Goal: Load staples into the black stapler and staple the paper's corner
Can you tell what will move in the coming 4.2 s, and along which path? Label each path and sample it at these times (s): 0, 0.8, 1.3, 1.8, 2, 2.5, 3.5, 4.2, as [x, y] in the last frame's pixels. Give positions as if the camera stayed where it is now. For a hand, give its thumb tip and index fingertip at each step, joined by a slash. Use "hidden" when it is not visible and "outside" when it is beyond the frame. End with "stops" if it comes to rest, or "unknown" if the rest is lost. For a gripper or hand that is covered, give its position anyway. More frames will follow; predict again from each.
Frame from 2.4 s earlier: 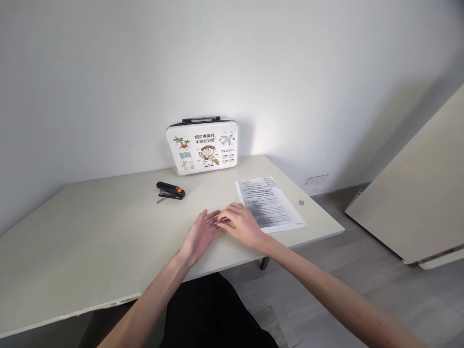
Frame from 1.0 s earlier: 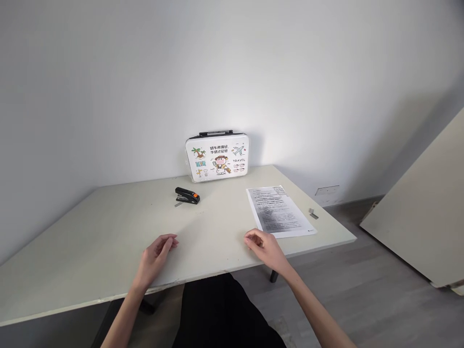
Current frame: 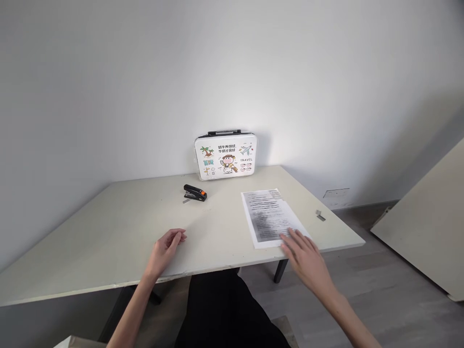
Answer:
printed paper sheets: [273, 217] [193, 242] [188, 241] stops
left hand: [182, 233]/[185, 233] [185, 239]/[184, 231] [180, 238]/[177, 230] [169, 233]/[170, 229] [169, 233]/[170, 230] [169, 234]/[170, 231] [171, 232]/[173, 230] [201, 194]/[198, 191]
right hand: [283, 250]/[280, 237] [250, 241]/[246, 237] [257, 231]/[255, 234] stops

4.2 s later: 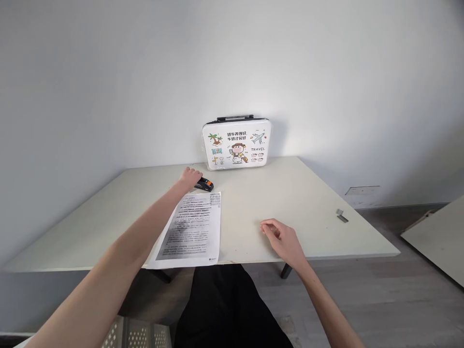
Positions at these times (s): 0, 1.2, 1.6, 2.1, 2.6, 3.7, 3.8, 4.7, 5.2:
black stapler with orange button: [203, 184] [256, 223] stops
silver staple strip: [192, 190] [192, 190] [192, 190] [192, 190] hidden [201, 195] [207, 202] [238, 244] [232, 227]
left hand: [206, 182]/[203, 180] [247, 229]/[244, 219] [245, 227]/[239, 225] [228, 228]/[226, 225] [193, 190]/[191, 187] [201, 195]/[203, 196] [206, 203]/[209, 203] [239, 247]/[241, 244] [230, 230]/[234, 228]
right hand: [264, 225]/[260, 229] [274, 216]/[265, 217] [270, 218]/[264, 217] [261, 227]/[265, 218] stops

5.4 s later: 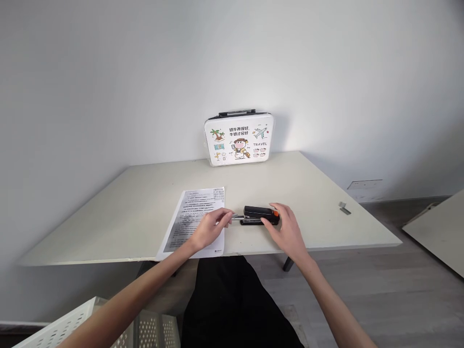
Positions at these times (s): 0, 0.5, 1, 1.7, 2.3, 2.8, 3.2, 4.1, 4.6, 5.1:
printed paper sheets: [196, 221] [196, 221] [196, 221] [196, 221] [196, 221] [196, 221] [196, 221] [199, 230] [205, 253] [211, 254]
left hand: [232, 213]/[235, 219] [233, 212]/[236, 213] [221, 214]/[221, 211] [222, 216]/[223, 215] [226, 220]/[228, 218] [238, 224]/[235, 224] [248, 224]/[243, 217] [204, 263]/[218, 242] [219, 311]/[229, 268] [238, 240]/[240, 216]
right hand: [265, 218]/[268, 206] [237, 217]/[234, 214] [239, 216]/[237, 217] [239, 217]/[238, 218] [240, 218]/[236, 211] [267, 199]/[257, 207] [269, 199]/[259, 207] [249, 196]/[248, 205] [244, 199]/[248, 212] [245, 200]/[245, 209]

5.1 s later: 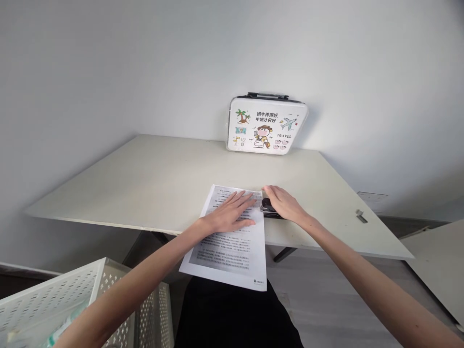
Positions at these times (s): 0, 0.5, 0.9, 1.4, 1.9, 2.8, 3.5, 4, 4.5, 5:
printed paper sheets: [229, 234] [230, 238] [233, 238] [233, 237] [233, 241] [234, 242] [235, 242] [235, 243] [234, 242] [233, 240]
left hand: [256, 225]/[258, 202] [257, 228]/[259, 206] [260, 229]/[263, 207] [260, 230]/[262, 208] [260, 231]/[262, 209] [260, 232]/[262, 211] [260, 231]/[262, 210] [260, 232]/[261, 209] stops
right hand: [267, 187]/[262, 196] [267, 186]/[262, 194] [267, 188]/[262, 196] [265, 191]/[262, 199] [265, 196]/[260, 200] [265, 194]/[262, 202] [265, 194]/[261, 199] [265, 197]/[260, 193] stops

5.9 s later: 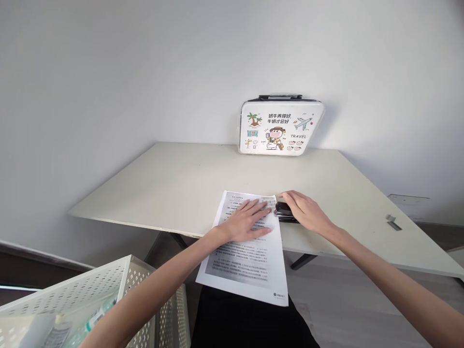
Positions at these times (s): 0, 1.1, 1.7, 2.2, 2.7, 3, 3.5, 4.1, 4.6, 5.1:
black stapler with orange button: [289, 212] [304, 208] [304, 209] [306, 208] [305, 207] [306, 207] [308, 205] [254, 201] [228, 205] [225, 198]
printed paper sheets: [246, 244] [241, 240] [240, 239] [243, 239] [242, 233] [249, 217] [264, 211] [284, 209] [284, 209] [306, 209]
left hand: [272, 232]/[273, 209] [266, 227]/[267, 208] [263, 226]/[272, 212] [238, 225]/[244, 200] [221, 236]/[232, 217] [234, 228]/[240, 206] [253, 220]/[253, 201] [255, 210]/[248, 204] [226, 205]/[225, 201] [224, 206]/[218, 194]
right hand: [287, 196]/[279, 202] [303, 210]/[304, 206] [303, 209]/[304, 207] [305, 209]/[304, 206] [305, 209]/[304, 205] [305, 209]/[303, 207] [307, 207]/[307, 203] [252, 206]/[254, 200] [228, 208]/[230, 201] [281, 213]/[284, 197]

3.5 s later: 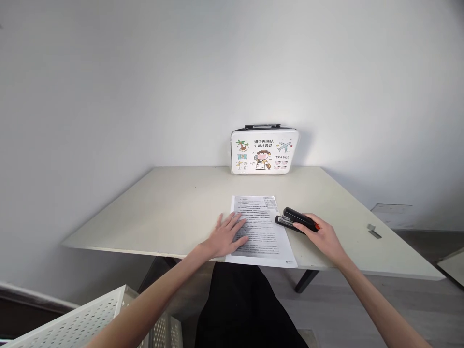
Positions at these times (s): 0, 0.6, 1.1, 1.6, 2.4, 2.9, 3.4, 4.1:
black stapler with orange button: [297, 220] [248, 220] [224, 225] [222, 219] stops
printed paper sheets: [258, 229] [275, 226] [275, 226] [296, 225] [311, 207] [315, 198] [318, 197] [320, 199]
left hand: [248, 239]/[248, 220] [249, 228]/[244, 223] [223, 225]/[221, 221] [221, 227]/[215, 215] [214, 223]/[211, 221] stops
right hand: [296, 223]/[297, 219] [246, 224]/[248, 219] [225, 229]/[226, 221] [276, 231]/[277, 215] [302, 219]/[305, 210] [312, 207]/[312, 202] [319, 205]/[317, 200] [296, 223]/[292, 225]

